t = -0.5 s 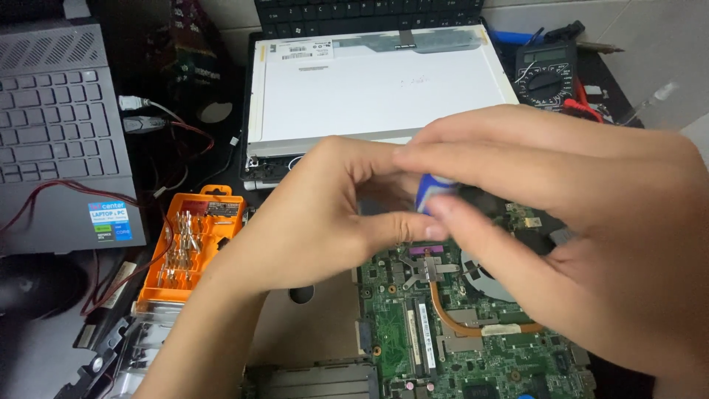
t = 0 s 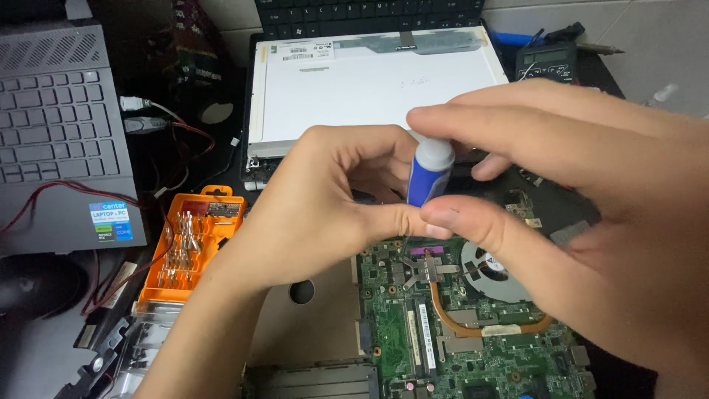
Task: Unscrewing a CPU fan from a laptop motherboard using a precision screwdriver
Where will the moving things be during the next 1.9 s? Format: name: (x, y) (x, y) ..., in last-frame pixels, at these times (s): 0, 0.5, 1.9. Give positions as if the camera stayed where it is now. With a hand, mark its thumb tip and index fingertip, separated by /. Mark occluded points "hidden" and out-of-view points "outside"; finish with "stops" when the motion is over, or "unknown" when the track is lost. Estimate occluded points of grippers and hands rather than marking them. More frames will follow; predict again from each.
blue and gray precision screwdriver: (427, 184) (363, 139) (216, 75)
left hand: (451, 233)/(435, 197) (404, 178)/(380, 151) (278, 119)/(243, 92)

